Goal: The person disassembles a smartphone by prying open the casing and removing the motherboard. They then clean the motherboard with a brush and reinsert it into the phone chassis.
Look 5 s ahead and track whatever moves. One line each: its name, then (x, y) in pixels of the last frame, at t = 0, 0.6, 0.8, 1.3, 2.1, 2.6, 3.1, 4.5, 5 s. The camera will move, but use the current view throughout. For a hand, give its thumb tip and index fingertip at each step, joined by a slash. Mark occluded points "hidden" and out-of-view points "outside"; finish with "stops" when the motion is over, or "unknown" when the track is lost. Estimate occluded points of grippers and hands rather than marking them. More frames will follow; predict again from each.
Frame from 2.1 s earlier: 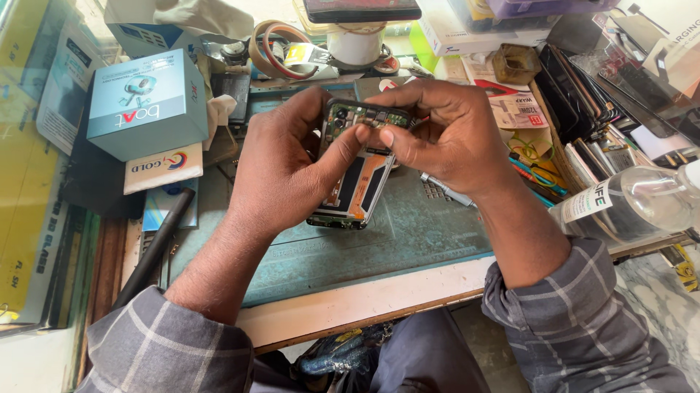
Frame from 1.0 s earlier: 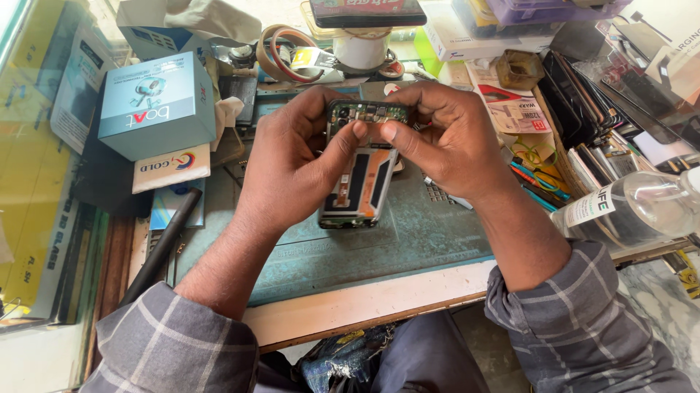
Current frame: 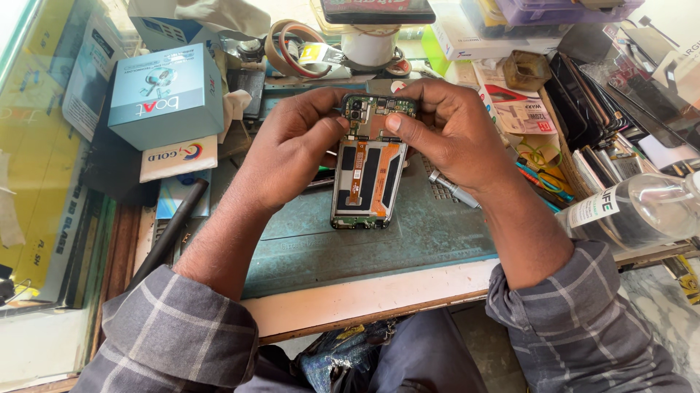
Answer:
left hand: (344, 119)/(365, 107) (347, 127)/(362, 110) (352, 124)/(363, 109) (354, 125)/(355, 111) (361, 123)/(349, 106) stops
right hand: (391, 123)/(387, 100) (392, 123)/(387, 104) (394, 122)/(388, 103) (394, 127)/(387, 101) (409, 118)/(388, 102) (403, 129)/(385, 100) (400, 129)/(387, 101) (400, 133)/(389, 104) (406, 120)/(392, 108)

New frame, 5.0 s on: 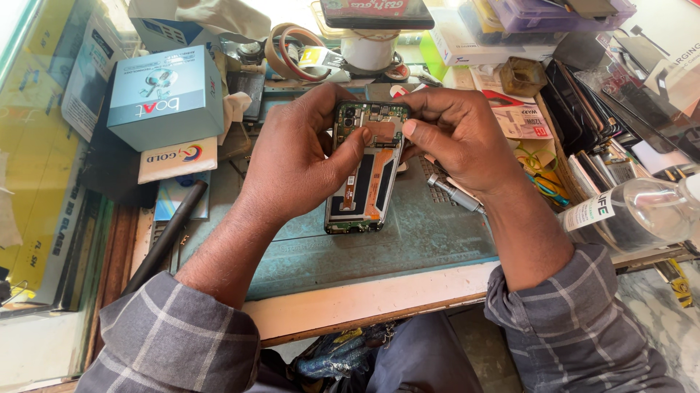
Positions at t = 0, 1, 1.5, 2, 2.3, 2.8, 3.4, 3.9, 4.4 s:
left hand: (366, 132)/(352, 116) (369, 138)/(351, 117) (371, 143)/(358, 117) (372, 141)/(356, 115) (375, 141)/(359, 112) (365, 129)/(350, 118) (382, 138)/(371, 112) (381, 136)/(368, 117) (379, 132)/(373, 122)

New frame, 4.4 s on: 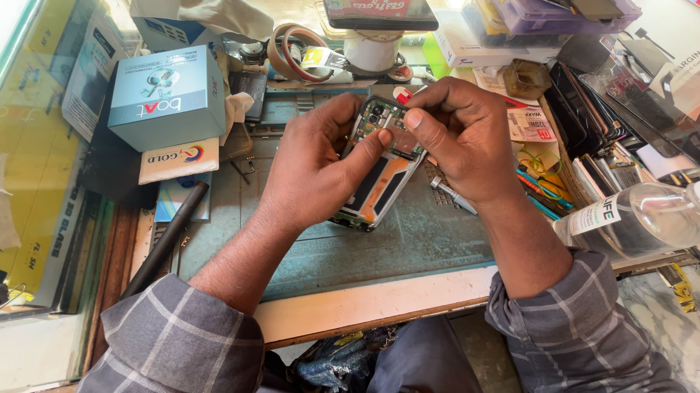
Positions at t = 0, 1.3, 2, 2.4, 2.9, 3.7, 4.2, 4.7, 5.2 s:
opened smartphone chassis with motherboard: (373, 167) (356, 182) (353, 186) (351, 188) (347, 209) (344, 222) (343, 237) stops
left hand: (386, 134)/(380, 125) (375, 150)/(356, 142) (377, 154)/(356, 148) (377, 157)/(358, 146) (378, 184)/(373, 169) (383, 205)/(378, 175) (384, 225)/(380, 193) stops
right hand: (411, 118)/(409, 116) (415, 118)/(396, 131) (412, 123)/(397, 135) (410, 125)/(399, 139) (405, 129)/(397, 146) (421, 111)/(417, 126) (432, 106)/(438, 115) (429, 110)/(430, 117) (427, 113)/(428, 118)

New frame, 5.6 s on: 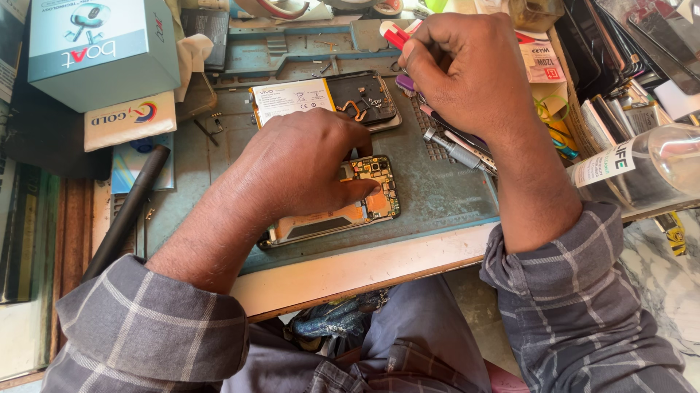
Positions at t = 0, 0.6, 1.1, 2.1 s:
opened smartphone chassis with motherboard: (328, 201) (327, 115) (343, 102) (350, 94)
left hand: (370, 193)/(360, 154) (337, 62)/(327, 42) (334, 51)/(318, 24) (334, 69)/(323, 1)
right hand: (409, 45)/(410, 58) (417, 36)/(369, 71) (377, 73)/(358, 56) (376, 58)/(370, 56)

